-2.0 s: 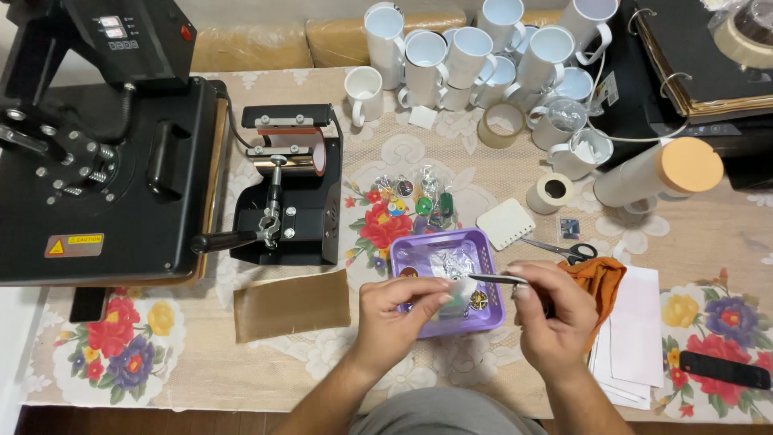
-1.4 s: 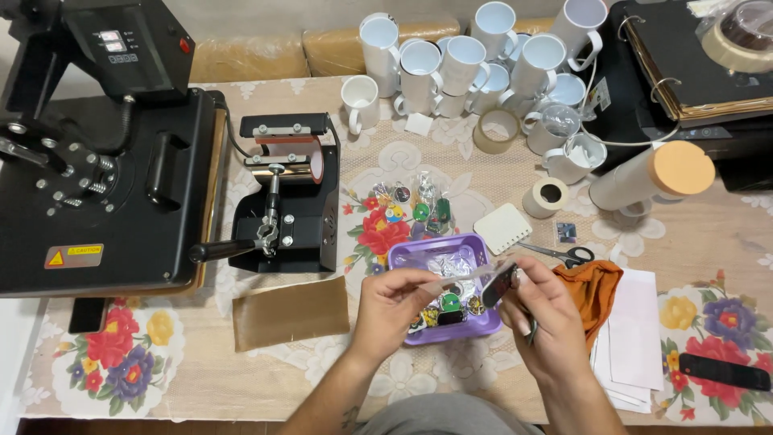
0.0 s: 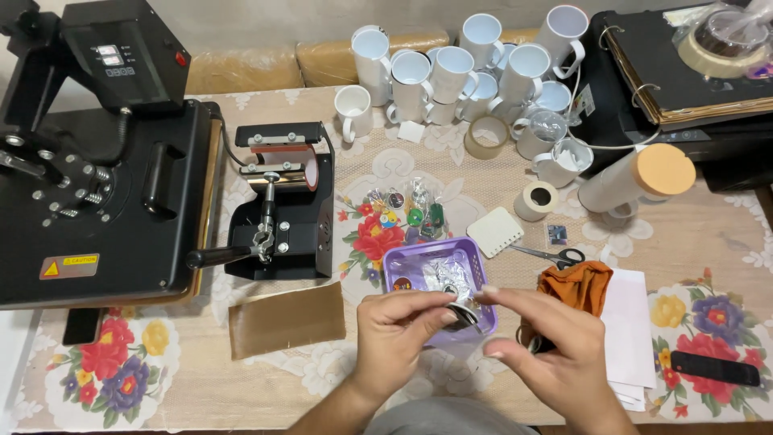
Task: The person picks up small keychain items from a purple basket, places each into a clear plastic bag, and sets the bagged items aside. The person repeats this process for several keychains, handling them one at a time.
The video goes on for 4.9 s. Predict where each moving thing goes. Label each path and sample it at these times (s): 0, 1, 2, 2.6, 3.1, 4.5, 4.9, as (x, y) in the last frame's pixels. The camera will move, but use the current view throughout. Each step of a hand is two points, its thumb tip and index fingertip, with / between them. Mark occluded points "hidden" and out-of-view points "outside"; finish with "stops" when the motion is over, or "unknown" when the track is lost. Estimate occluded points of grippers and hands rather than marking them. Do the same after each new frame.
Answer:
black rectangular keychain: (463, 314) (420, 261) (443, 213) stops
clear plastic bag: (466, 313) (421, 247) (442, 207) stops
clear plastic bag: hidden hidden hidden (429, 266) (418, 264) (442, 284) (450, 281)
left hand: (453, 311)/(452, 298) (435, 222)/(434, 214) (415, 196)/(414, 182) (371, 282)/(372, 271) (395, 280)/(390, 270) (453, 285)/(448, 270) (451, 291)/(447, 281)
right hand: (483, 349)/(490, 296) (513, 233)/(502, 239) (444, 300)/(444, 291) (419, 274)/(440, 263) (435, 272)/(435, 267) (459, 289)/(449, 296) (451, 266)/(453, 258)

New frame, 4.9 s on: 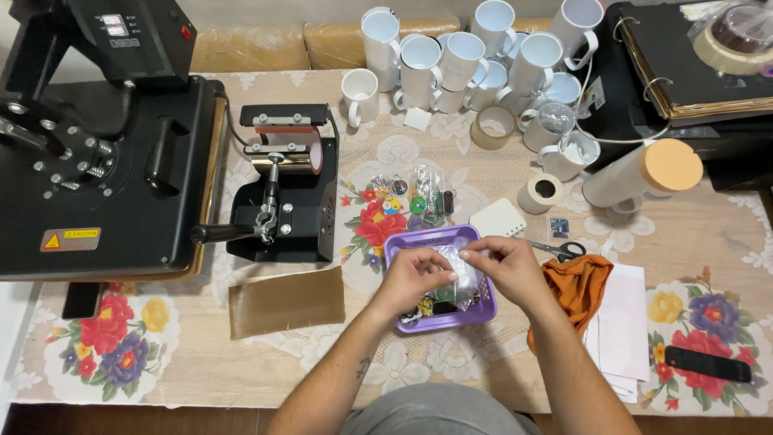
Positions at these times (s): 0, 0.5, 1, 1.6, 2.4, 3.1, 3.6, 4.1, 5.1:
green patterned rectangular keychain: hidden hidden hidden (481, 265) (466, 286) (462, 248) (476, 191) (468, 201) (468, 201)
clear plastic bag: (457, 268) (443, 258) (457, 262) (467, 261) (466, 286) (457, 249) (474, 186) (468, 198) (468, 198)
clear plastic bag: hidden hidden hidden hidden hidden (421, 297) (409, 277) (402, 289) (377, 299)
brown round keychain: (404, 272) (404, 272) (404, 272) (404, 272) (404, 272) hidden hidden hidden (408, 253)
left hand: (457, 279)/(453, 269) (435, 234)/(432, 229) (455, 261)/(449, 246) (456, 269)/(454, 271) (461, 287)/(462, 277) (431, 248)/(442, 249) (401, 249)/(401, 225) (385, 249)/(388, 238) (383, 265)/(378, 260)
right hand: (459, 254)/(460, 246) (467, 256)/(463, 256) (457, 264)/(456, 258) (489, 273)/(490, 249) (476, 301)/(476, 281) (462, 292)/(463, 236) (476, 190)/(479, 187) (426, 281)/(422, 275) (406, 256)/(406, 254)

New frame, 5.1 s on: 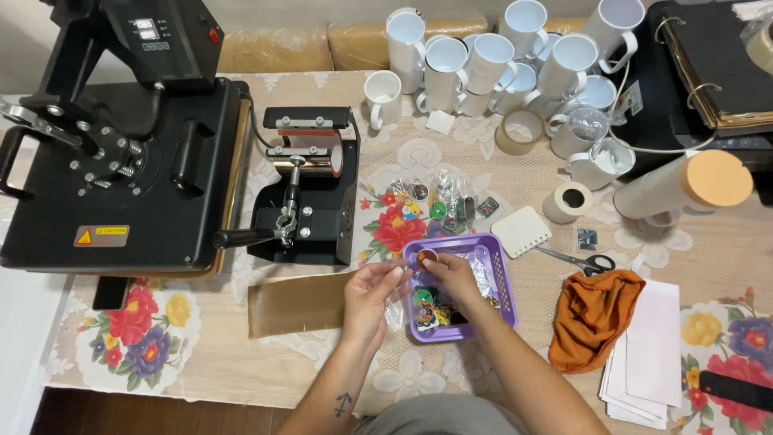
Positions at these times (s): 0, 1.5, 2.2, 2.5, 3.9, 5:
clear plastic bag: (394, 304) (402, 299) (397, 272) (425, 266) (454, 268) (473, 310)
dark green keychain: hidden hidden hidden (452, 263) (471, 290) (475, 303)
brown round keychain: (426, 257) hidden (460, 266) stops
green round keychain: (423, 296) (456, 264) (437, 267) stops
left hand: (401, 270)/(396, 265) (404, 265)/(399, 254) (403, 266)/(387, 255) (407, 267)/(389, 257) (441, 257)/(444, 248) (464, 301)/(465, 284)
right hand: (424, 260)/(423, 258) (461, 260)/(460, 250) (439, 293)/(440, 290) (465, 251)/(466, 255) (468, 279)/(476, 257) (494, 316)/(495, 294)

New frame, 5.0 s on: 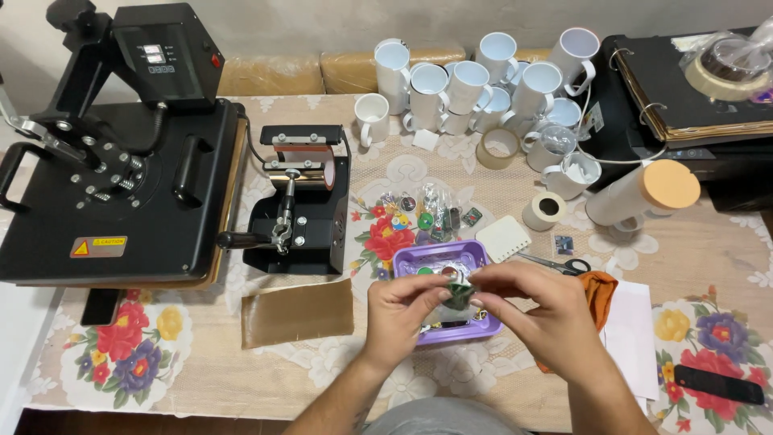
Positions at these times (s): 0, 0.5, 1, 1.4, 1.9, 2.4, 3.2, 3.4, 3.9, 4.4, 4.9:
clear plastic bag: (457, 300) (455, 278) (441, 213) (469, 222) stops
dark green keychain: (458, 294) (451, 280) (443, 223) (469, 226) stops
green round keychain with figure: (455, 307) (455, 307) (455, 307) (455, 307) (455, 307) (455, 307) (455, 307) (457, 301) (464, 285) (455, 301) (498, 296)
clear plastic bag: hidden hidden hidden hidden hidden (445, 269) (426, 253) (430, 258) (448, 275) (448, 274) (458, 272)
left hand: (448, 292)/(449, 277) (441, 275)/(446, 263) (431, 202)/(431, 196) (462, 211)/(461, 208) (415, 260)/(419, 254) (412, 275)/(411, 269) (416, 267)/(414, 257) (415, 267)/(418, 255) (435, 274)/(431, 263) (446, 279)/(443, 267) (454, 281)/(451, 279)
right hand: (474, 300)/(474, 281) (477, 280)/(475, 263) (505, 268)/(507, 248) (496, 297)/(494, 282) (468, 278)/(467, 262) (470, 273)/(468, 270) (460, 296)/(455, 296) (454, 303)/(451, 309) (474, 287)/(479, 283) (459, 284)/(452, 281) (518, 282)/(509, 273)

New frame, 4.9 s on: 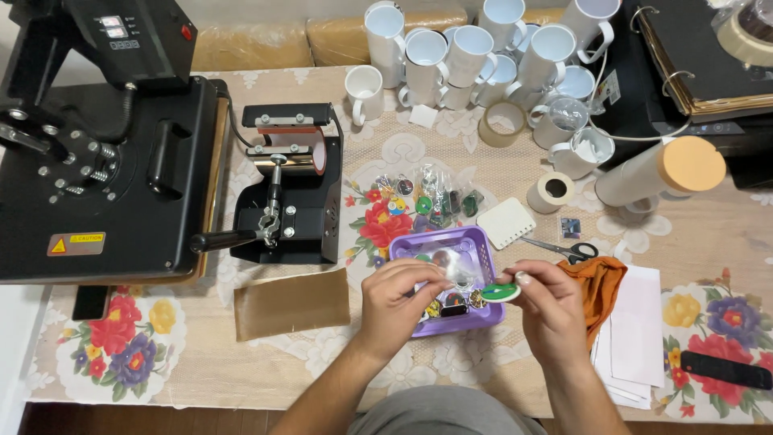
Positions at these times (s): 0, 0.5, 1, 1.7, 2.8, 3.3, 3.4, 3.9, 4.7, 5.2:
green round keychain with figure: (499, 292) (488, 298) (497, 298) (537, 346) (465, 309) (499, 229) (495, 205) (487, 182) stops
clear plastic bag: (455, 272) (460, 290) (470, 301) (474, 306) (473, 303) (496, 216) (489, 198) (484, 185) stops
left hand: (450, 281)/(447, 280) (459, 304)/(459, 302) (453, 302)/(461, 289) (471, 327)/(460, 326) (451, 302)/(457, 289) (409, 252)/(409, 231) (400, 255)/(400, 242) (423, 302)/(428, 287) (412, 310)/(412, 288) (447, 278)/(444, 279)
right hand: (520, 278)/(511, 268) (514, 288)/(509, 277) (523, 279)/(517, 269) (576, 336)/(571, 313) (494, 312)/(493, 307) (517, 200)/(517, 198) (517, 189)/(515, 188) (480, 186)/(476, 171) (477, 295)/(473, 297) (482, 297)/(486, 294)

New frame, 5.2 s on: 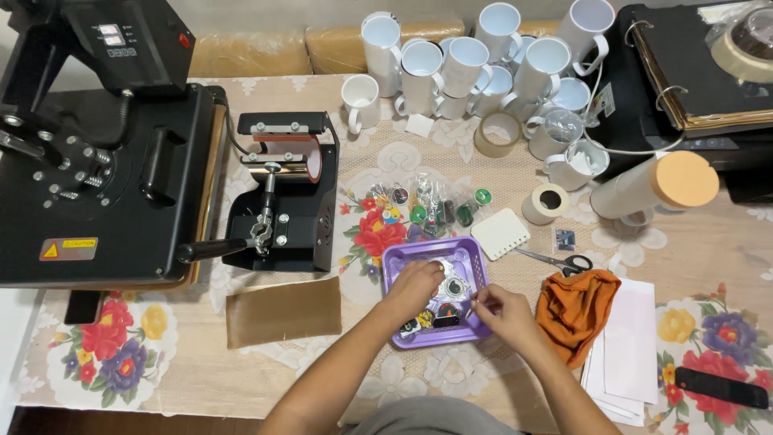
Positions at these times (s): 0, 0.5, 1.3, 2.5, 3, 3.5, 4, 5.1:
black and yellow round keychain: (472, 307) (481, 310) (459, 298) (464, 300) (448, 309) (491, 342) (460, 345) (428, 314)
clear plastic bag: hidden (454, 258) (421, 255) (442, 265) (437, 283) (448, 296) (450, 328) (442, 305)
left hand: (439, 287)/(437, 288) (437, 269)/(445, 267) (428, 289)/(422, 292) (415, 258)/(416, 246) (446, 295)/(442, 266) (447, 310)/(439, 303) (449, 336)/(452, 324) (455, 319)/(446, 282)
right hand: (474, 307)/(478, 305) (481, 298)/(483, 301) (450, 271)/(436, 266) (474, 282)/(472, 269) (459, 296)/(454, 281) (512, 336)/(527, 337) (488, 343)/(495, 335) (456, 320)/(455, 309)

